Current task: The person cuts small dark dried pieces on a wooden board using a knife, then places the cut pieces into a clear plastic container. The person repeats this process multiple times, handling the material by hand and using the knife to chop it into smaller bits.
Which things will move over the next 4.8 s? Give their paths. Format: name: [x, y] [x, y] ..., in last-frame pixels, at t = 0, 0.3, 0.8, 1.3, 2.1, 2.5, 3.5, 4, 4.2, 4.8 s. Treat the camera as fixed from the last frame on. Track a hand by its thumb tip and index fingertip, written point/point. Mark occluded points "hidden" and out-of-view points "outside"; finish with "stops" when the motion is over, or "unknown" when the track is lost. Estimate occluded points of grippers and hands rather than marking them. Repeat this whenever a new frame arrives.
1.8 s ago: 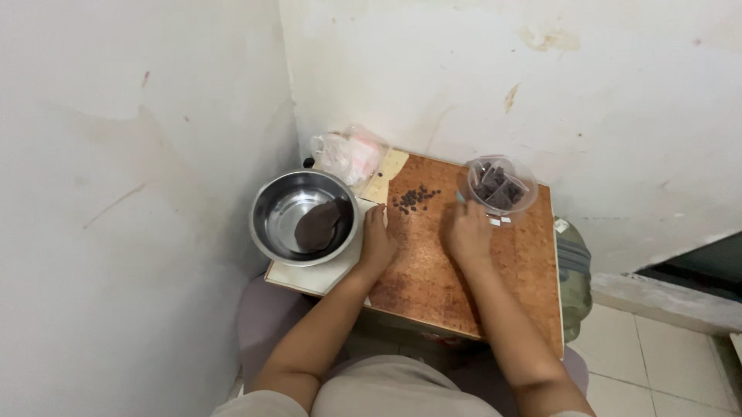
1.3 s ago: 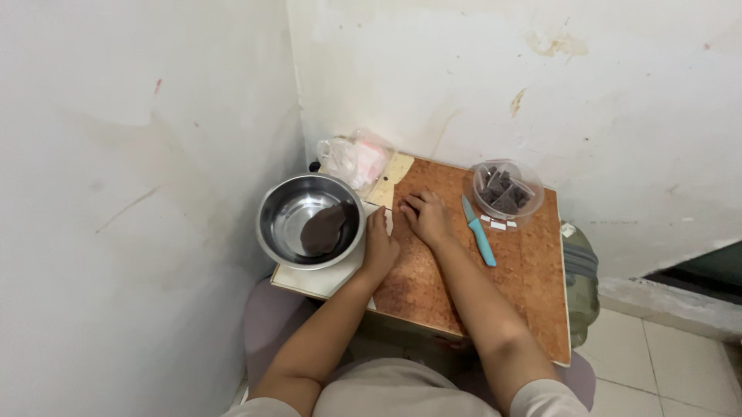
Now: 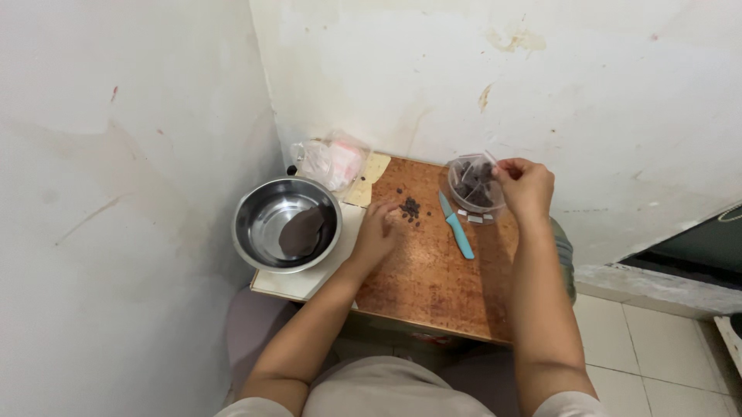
small clear zip bag of dark pieces: [482, 175] [413, 209] [401, 222] [396, 231] [394, 237] [387, 224] [392, 217] [387, 218] [383, 212] [384, 213]
left hand: [396, 226]/[396, 205] [427, 232]/[410, 190] [409, 235]/[401, 207] [401, 244]/[397, 214] [410, 252]/[404, 226] [404, 232]/[391, 211] [409, 226]/[397, 203] [407, 227]/[401, 209] [399, 215]/[394, 203] [400, 219]/[388, 200]
right hand: [496, 172]/[500, 168] [427, 207]/[426, 201] [415, 214]/[412, 217] [408, 233]/[406, 223] [405, 239]/[409, 233] [406, 211]/[405, 191] [413, 215]/[406, 211] [414, 219]/[402, 215] [427, 213]/[414, 196] [408, 203]/[406, 197]

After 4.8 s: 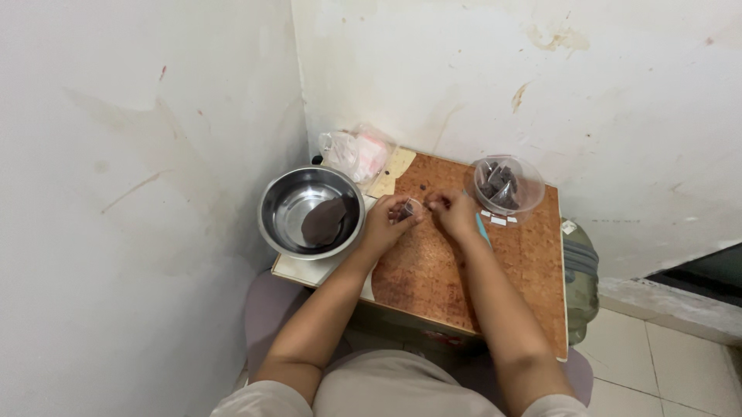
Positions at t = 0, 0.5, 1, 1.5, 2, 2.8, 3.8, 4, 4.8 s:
right hand: [429, 203]/[428, 197] [428, 212]/[423, 204] [459, 256]/[462, 248] [433, 189]/[424, 185] [427, 204]/[424, 203] [402, 173]/[397, 168] [424, 218]/[414, 208] [421, 230]/[412, 212] [397, 187]/[393, 188]

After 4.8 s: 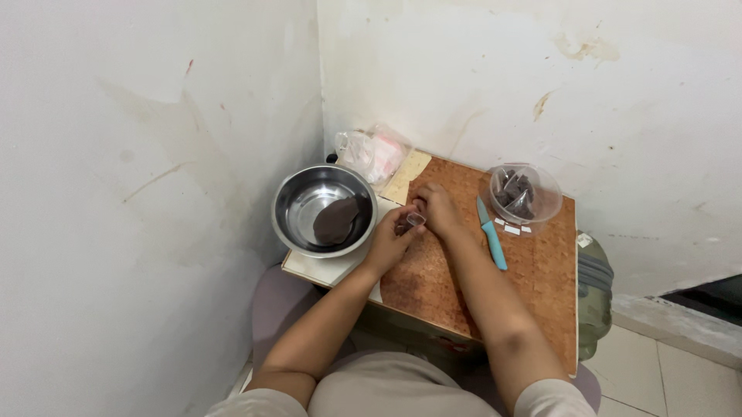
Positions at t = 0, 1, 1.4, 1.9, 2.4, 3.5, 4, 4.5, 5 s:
small clear zip bag of dark pieces: [409, 221] [429, 232] [427, 226] [435, 220] [437, 238] [440, 249] [443, 248] [554, 187] [528, 192]
left hand: [422, 228]/[416, 209] [431, 229]/[436, 209] [435, 235]/[438, 220] [436, 216]/[439, 214] [445, 229]/[444, 226] [441, 236]/[439, 232] [441, 235]/[442, 231] [442, 213]/[440, 206] [372, 195]/[376, 188]
right hand: [413, 192]/[409, 193] [443, 226]/[445, 216] [445, 221]/[447, 212] [453, 224]/[455, 212] [451, 232]/[453, 230] [451, 242]/[452, 237] [451, 242]/[455, 240] [577, 176]/[583, 179] [535, 180]/[545, 182]

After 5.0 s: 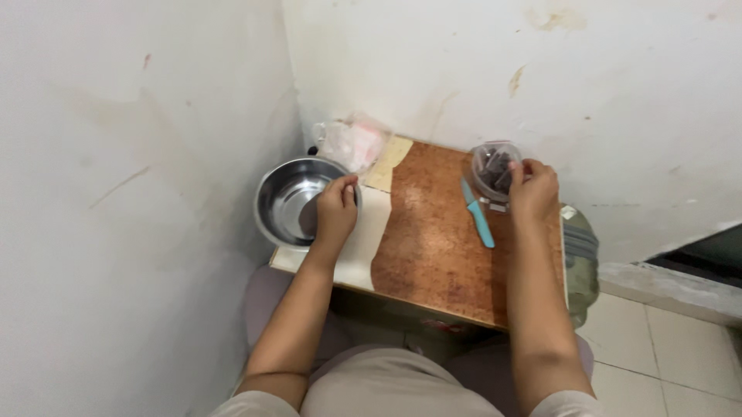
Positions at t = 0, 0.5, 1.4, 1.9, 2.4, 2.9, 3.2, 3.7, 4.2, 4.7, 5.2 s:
knife with turquoise handle: [478, 213] [478, 213] [462, 203] [432, 202] [427, 205] [442, 211] [448, 208] [457, 208] [457, 195] stops
large dark brown dough lump: [311, 215] [336, 205] [410, 202] [409, 200] [411, 201] [413, 195] [408, 183] [390, 184] [343, 192] [330, 198] [330, 198]
small dark brown dough piece: hidden hidden hidden hidden hidden [430, 187] [430, 187] [430, 187] [430, 187] [420, 210] [413, 207]
left hand: [350, 186]/[353, 179] [349, 225]/[327, 194] [418, 215]/[407, 190] [421, 216]/[408, 191] [420, 216]/[408, 192] [420, 208]/[409, 183] [415, 195]/[404, 165] [403, 202]/[402, 180] [349, 197]/[336, 173] [411, 225]/[419, 199] [418, 224]/[409, 198]
right hand: [509, 159]/[519, 161] [402, 210]/[403, 204] [461, 215]/[468, 202] [434, 221]/[441, 220] [425, 218]/[436, 220] [447, 223]/[455, 227] [455, 217]/[459, 217] [467, 224]/[472, 215] [443, 193]/[454, 184] [424, 214]/[421, 187] [463, 217]/[468, 207]

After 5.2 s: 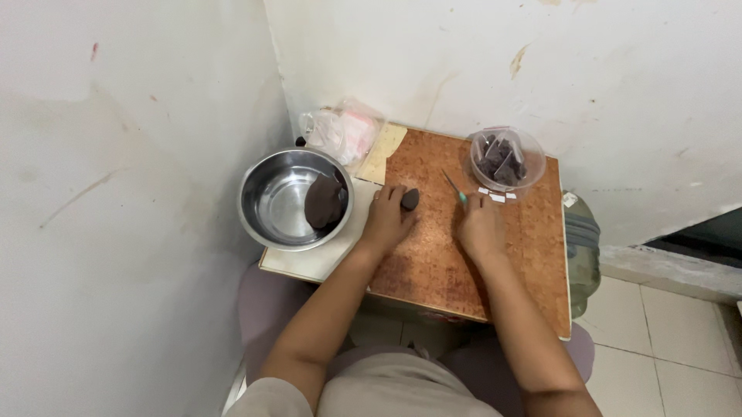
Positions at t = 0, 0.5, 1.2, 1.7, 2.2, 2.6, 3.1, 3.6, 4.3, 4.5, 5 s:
knife with turquoise handle: [460, 195] [424, 209] [440, 229] [461, 200] [484, 211] stops
small dark brown dough piece: [409, 199] [410, 199] [407, 194] [408, 195] hidden hidden hidden hidden hidden [438, 208] [437, 211]
small dark brown dough offcut: hidden hidden [398, 205] [333, 181] hidden hidden hidden hidden hidden hidden hidden
left hand: [414, 217]/[405, 190] [413, 213]/[405, 197] [403, 212]/[402, 200] [335, 188]/[328, 168] [333, 194]/[327, 164] [341, 193]/[340, 165] [355, 190]/[353, 161] [346, 191]/[343, 163] [340, 186]/[335, 161] [337, 188]/[331, 162] [344, 186]/[333, 161]
right hand: [462, 208]/[467, 197] [433, 223]/[436, 213] [453, 227]/[451, 219] [466, 200]/[467, 186] [384, 176]/[409, 148] [382, 177]/[401, 145] [394, 244]/[400, 212] [388, 151]/[407, 121] [384, 145]/[408, 114] [371, 162]/[395, 134] [376, 177]/[397, 150]

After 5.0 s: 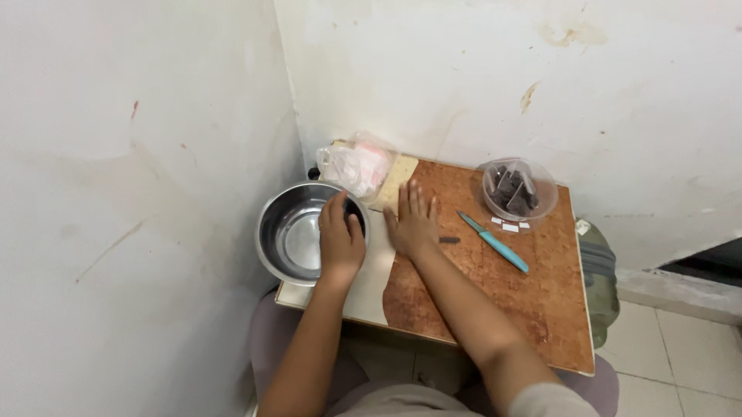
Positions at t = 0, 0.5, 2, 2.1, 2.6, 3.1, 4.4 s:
small dark brown dough piece: [445, 240] [451, 259] [419, 228] [434, 240] [418, 240] [420, 270] [415, 236]
left hand: [354, 216]/[343, 192] [355, 213]/[343, 194] [360, 215]/[351, 197] [360, 215]/[353, 197] [364, 212]/[357, 194] [370, 214]/[362, 196] [349, 211]/[341, 192]
right hand: [384, 207]/[405, 180] [389, 256]/[403, 224] [392, 179]/[406, 152] [397, 203]/[407, 177] [390, 203]/[402, 174] [425, 244]/[427, 213] [392, 189]/[404, 163]

